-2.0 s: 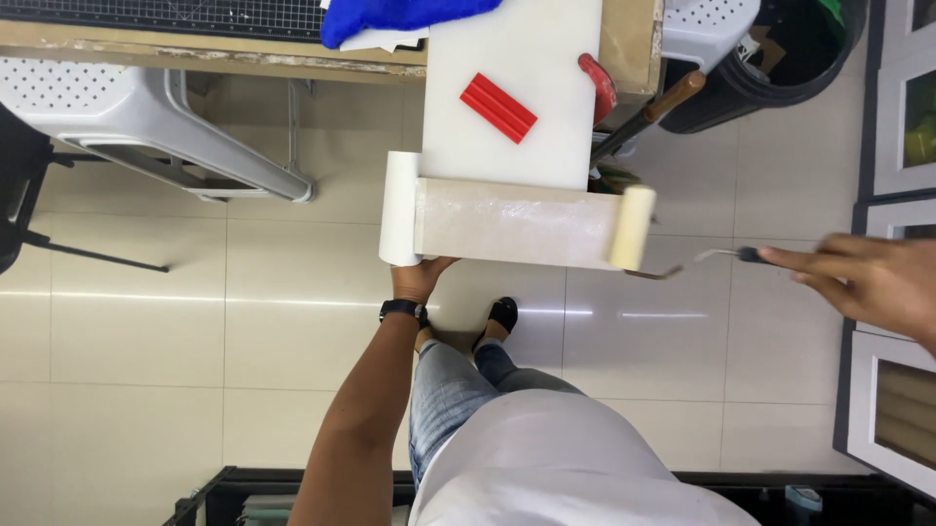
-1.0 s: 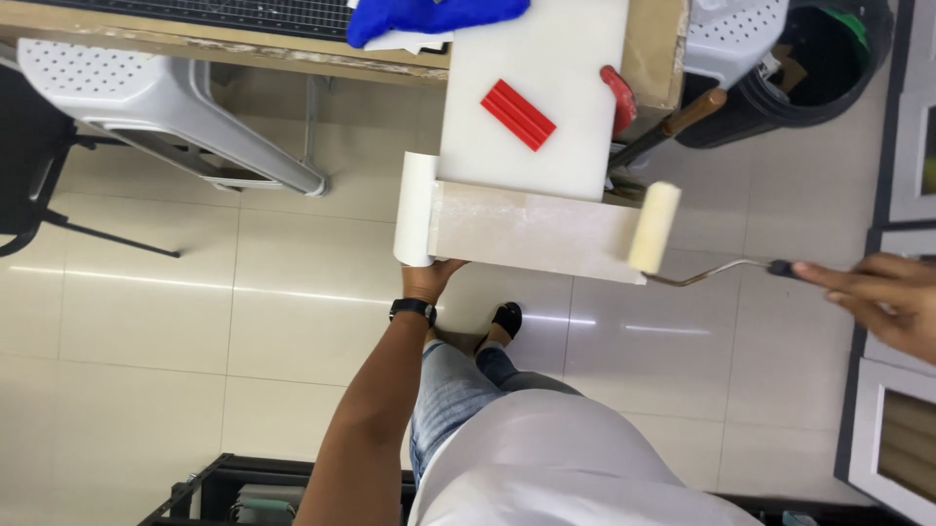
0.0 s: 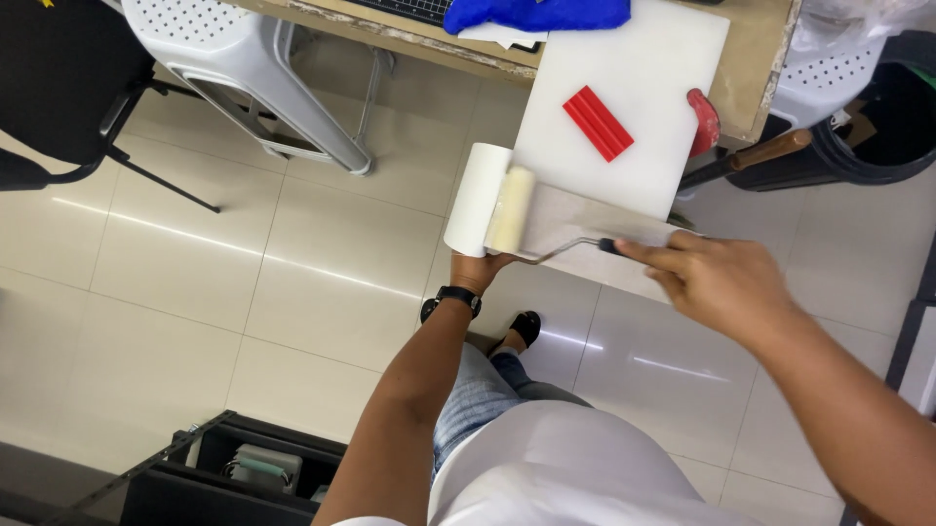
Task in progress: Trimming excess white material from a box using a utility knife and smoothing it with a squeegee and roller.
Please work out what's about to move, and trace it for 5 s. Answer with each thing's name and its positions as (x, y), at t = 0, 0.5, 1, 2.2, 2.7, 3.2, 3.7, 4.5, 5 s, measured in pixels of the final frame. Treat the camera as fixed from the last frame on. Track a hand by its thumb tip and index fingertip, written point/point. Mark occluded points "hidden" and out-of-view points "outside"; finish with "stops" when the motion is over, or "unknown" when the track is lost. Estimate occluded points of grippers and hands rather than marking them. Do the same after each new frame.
paint roller with black handle: (605, 244) (582, 253) (623, 270) (695, 255) (868, 321) (820, 356) (770, 26) (692, 30) (692, 30)
box covered in white paper: (573, 228) (585, 229) (589, 236) (593, 241) (590, 237) (587, 235) (592, 236) (589, 211) (628, 234)
left hand: (523, 250)/(488, 208) (524, 252)/(486, 206) (520, 253)/(489, 208) (524, 257)/(493, 210) (527, 256)/(500, 211) (528, 258)/(504, 215) (523, 272)/(487, 212) (596, 262)/(614, 189) (631, 295)/(689, 248)
right hand: (659, 273)/(622, 243) (630, 281)/(599, 265) (673, 303)/(639, 270) (747, 282)/(705, 253) (927, 357)/(893, 314) (873, 395)/(841, 350) (763, 74)/(788, 16) (736, 124)/(693, 164) (719, 264)/(718, 259)

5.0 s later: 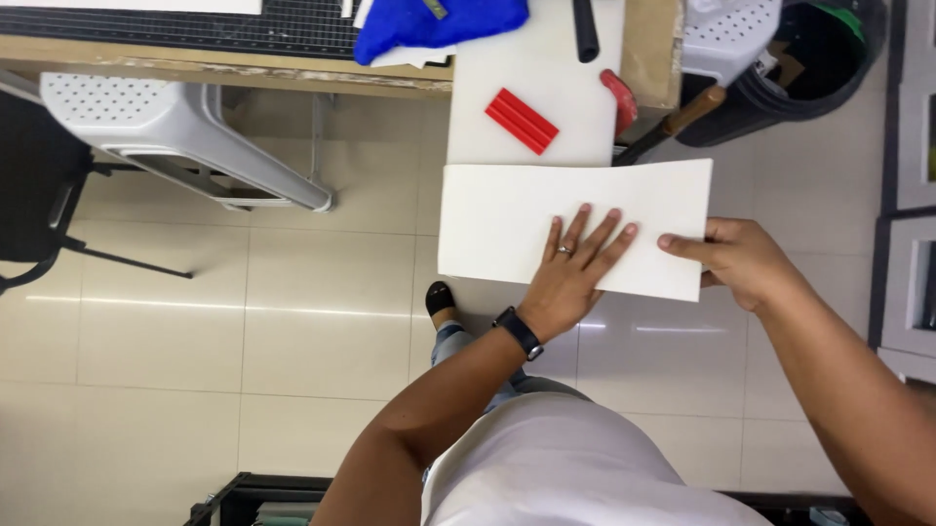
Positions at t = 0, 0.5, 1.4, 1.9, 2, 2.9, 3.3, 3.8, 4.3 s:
box covered in white paper: (573, 228) (565, 227) (563, 228) (559, 230) (558, 230) (559, 230) (559, 232) (553, 228) (548, 229)
red squeegee: (522, 121) (522, 121) (522, 121) (522, 121) (522, 121) (522, 121) (522, 121) (514, 115) (452, 254)
left hand: (592, 284)/(630, 231) (440, 236)/(429, 222) (440, 225)/(445, 223) (440, 228)/(442, 221) (439, 229)/(441, 222) (449, 229)/(445, 207) (554, 249)/(533, 202) (450, 225)/(439, 207) (452, 196)/(437, 191)
right hand: (660, 240)/(661, 234) (665, 246)/(672, 249) (663, 248)/(674, 252) (658, 249)/(668, 251) (659, 250)/(668, 251) (656, 246)/(663, 254) (713, 223)/(728, 232) (511, 126)/(523, 91) (468, 258)/(449, 241)

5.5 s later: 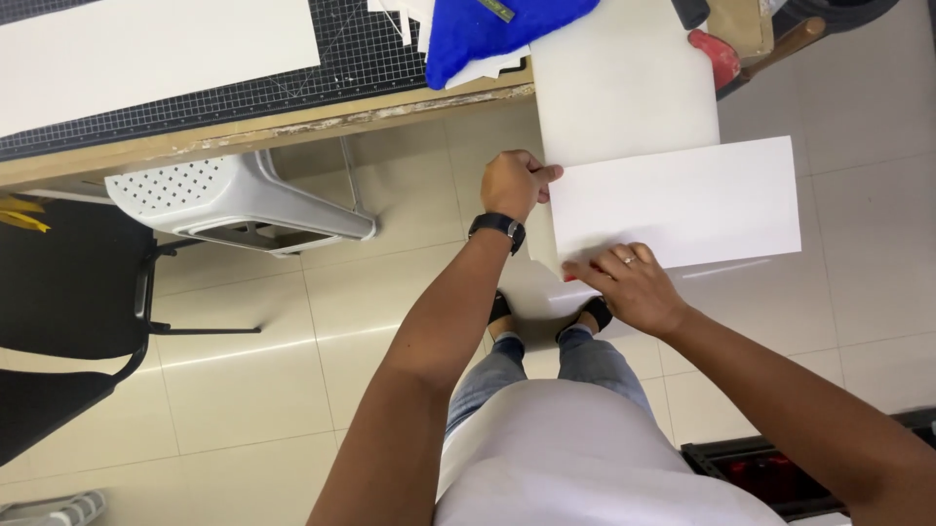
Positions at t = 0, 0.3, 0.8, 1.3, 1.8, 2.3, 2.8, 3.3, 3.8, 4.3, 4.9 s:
box covered in white paper: (674, 207) (676, 205) (675, 206) (683, 206) (677, 207) (680, 203) (668, 209) (615, 218) (603, 222) (619, 223) (621, 221)
red squeegee: (572, 276) (552, 169) (689, 180) (638, 177) (588, 235) (571, 248) (754, 284) (694, 286) (780, 259) (711, 154) (711, 226)
left hand: (557, 172)/(546, 180) (519, 163)/(531, 173) (564, 183)/(545, 191) (537, 171)/(549, 193) (565, 200)/(544, 194) (569, 200)/(545, 192) (602, 223)/(620, 207) (670, 240)/(700, 226) (730, 228)/(721, 216) (651, 262)/(653, 212) (649, 266)/(654, 213)
right hand: (590, 271)/(569, 265) (570, 176)/(546, 158) (688, 207)/(699, 189) (641, 207)/(654, 187) (590, 263)/(591, 251) (581, 270)/(576, 236) (740, 292)/(783, 248) (686, 299)/(706, 260) (779, 275)/(787, 241) (721, 165)/(713, 139) (727, 231)/(711, 224)

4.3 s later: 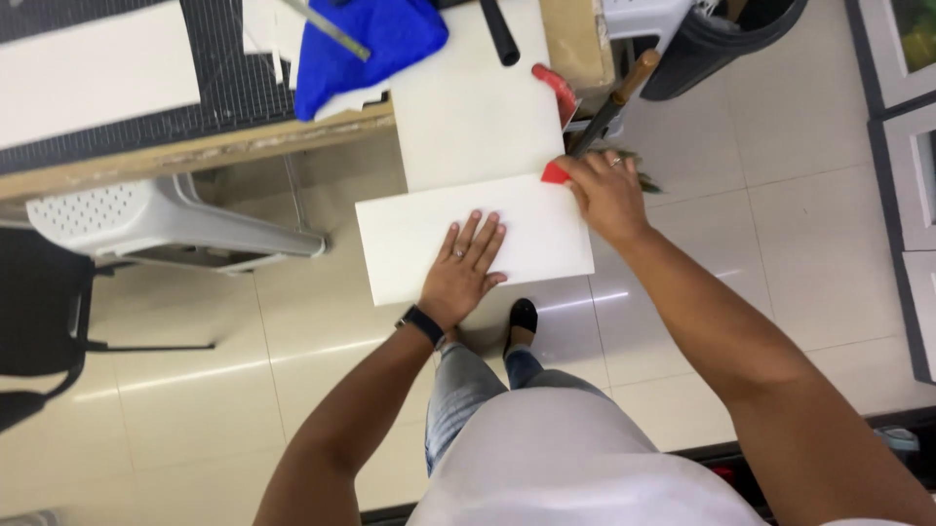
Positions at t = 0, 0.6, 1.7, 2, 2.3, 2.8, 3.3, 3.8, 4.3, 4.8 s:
box covered in white paper: (475, 240) (476, 237) (477, 233) (477, 230) (478, 230) (484, 224) (524, 222) stops
red squeegee: (557, 174) (558, 241) (492, 183) (559, 173) (498, 187) (518, 243) (498, 239) (473, 242) (430, 210) (417, 195)
left hand: (507, 276)/(505, 229) (506, 280)/(505, 230) (496, 275)/(489, 242) (488, 275)/(479, 237) (489, 276)/(479, 239) (442, 283)/(353, 236) (478, 278)/(401, 234) (479, 279)/(410, 235) stops
right hand: (569, 184)/(556, 160) (572, 245)/(558, 239) (504, 189)/(495, 176) (571, 181)/(563, 163) (511, 195)/(504, 179) (535, 250)/(519, 236) (511, 242)/(506, 238) (488, 242)/(480, 238) (447, 210)/(439, 206) (431, 197)/(422, 188)

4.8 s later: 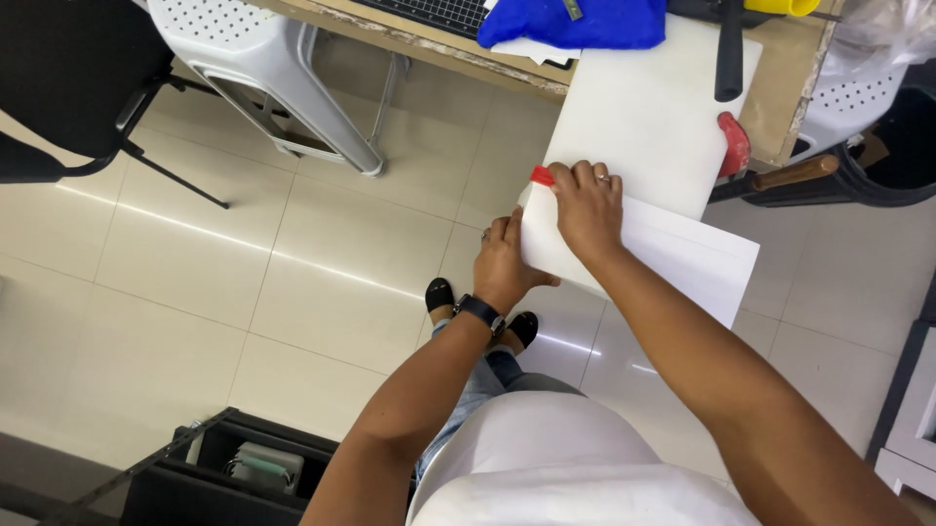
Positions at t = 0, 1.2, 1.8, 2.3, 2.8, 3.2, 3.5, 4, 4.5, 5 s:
red squeegee: (544, 177) (598, 210) (672, 249) (706, 309) (731, 320) (731, 328) (559, 257) (598, 265) (567, 261) (522, 261)
left hand: (559, 287)/(517, 211) (549, 284)/(519, 211) (532, 215)/(520, 206) (535, 213)/(515, 211) (542, 214)/(519, 211) (542, 214)/(519, 210) (539, 213)/(516, 208) (536, 212)/(515, 209) stops
right hand: (556, 186)/(553, 174) (605, 229)/(609, 192) (673, 277)/(693, 244) (690, 322)/(732, 311) (716, 338)/(758, 325) (715, 342)/(756, 332) (551, 289)/(556, 270) (588, 305)/(592, 293) (571, 282)/(576, 256) (531, 279)/(534, 247)

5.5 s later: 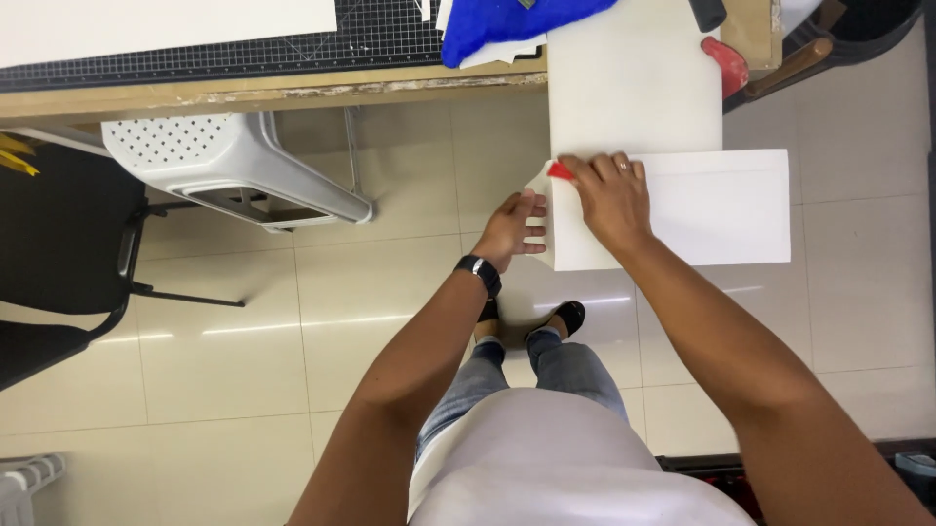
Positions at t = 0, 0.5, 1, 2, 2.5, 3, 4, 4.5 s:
red squeegee: (562, 171) (570, 166) (553, 244) (560, 171) (565, 172) (571, 238) (613, 230) (740, 279)
left hand: (529, 190)/(543, 201) (538, 199)/(546, 202) (558, 190)/(544, 198) (536, 194)/(549, 201) (536, 196)/(547, 203) (561, 203)/(544, 200) (560, 204)/(544, 199) (605, 234)/(621, 221)
right hand: (574, 180)/(563, 159) (579, 179)/(576, 153) (570, 258)/(566, 229) (575, 176)/(565, 164) (576, 181)/(571, 168) (581, 262)/(583, 239) (619, 262)/(618, 229) (726, 285)/(774, 247)

